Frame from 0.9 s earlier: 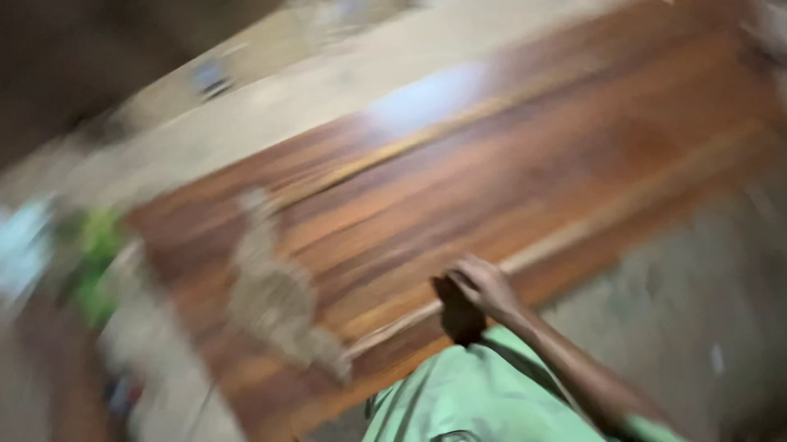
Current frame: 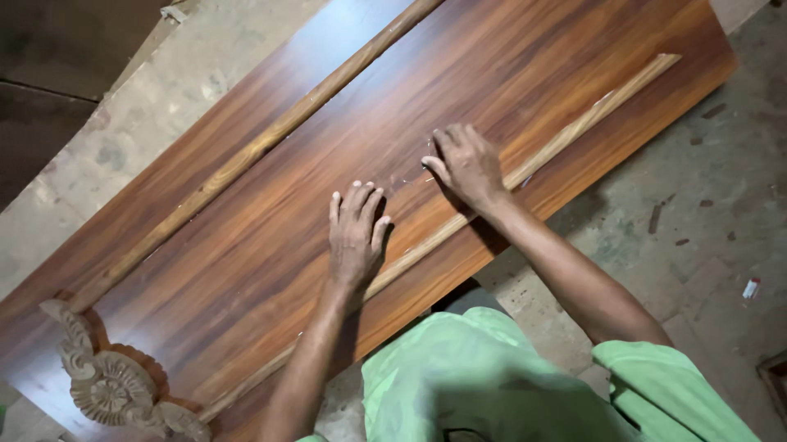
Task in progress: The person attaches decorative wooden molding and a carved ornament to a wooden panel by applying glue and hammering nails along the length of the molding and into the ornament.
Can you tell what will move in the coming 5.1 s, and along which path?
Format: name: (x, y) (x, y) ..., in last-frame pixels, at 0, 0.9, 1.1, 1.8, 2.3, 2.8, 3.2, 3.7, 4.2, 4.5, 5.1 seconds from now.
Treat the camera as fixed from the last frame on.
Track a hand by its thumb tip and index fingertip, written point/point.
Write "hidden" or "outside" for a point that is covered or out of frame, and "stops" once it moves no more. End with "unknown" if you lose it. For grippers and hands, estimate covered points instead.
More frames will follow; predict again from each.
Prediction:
bunch of small nails: (422, 169) (422, 169) (422, 169) (422, 169) (422, 169) (422, 169) (413, 172) (400, 176) (390, 179) (247, 299) hidden
left hand: (386, 221)/(377, 194) (394, 183)/(390, 182) (371, 195)/(366, 189) (397, 182)/(392, 187) (394, 199)/(398, 204) (382, 215)/(401, 236) (200, 305)/(220, 309) (153, 317)/(170, 318) (300, 276)/(314, 277) (245, 268)/(275, 264) outside
right hand: (431, 158)/(441, 137) (452, 149)/(455, 140) (448, 151)/(450, 142) (492, 166)/(496, 158) (462, 180)/(462, 172) (443, 177)/(441, 165) (440, 182)/(438, 175) (432, 191)/(436, 181) (405, 173)/(417, 171) (278, 278)/(283, 272) (225, 354)/(219, 340)

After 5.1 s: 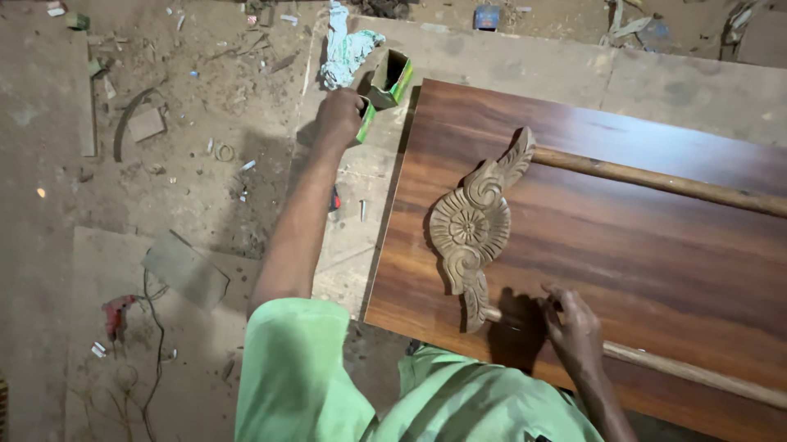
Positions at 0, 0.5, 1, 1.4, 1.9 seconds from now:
small metal nail punch: (363, 210) (360, 206) (422, 276) hidden hidden
left hand: (357, 102)/(365, 100) (361, 204)/(364, 194) (420, 274)/(418, 263) (543, 394)/(535, 375) (559, 378)/(537, 377)
right hand: (543, 301)/(550, 287) (553, 315)/(560, 305) (624, 376)/(629, 367) (626, 431)/(622, 422) outside

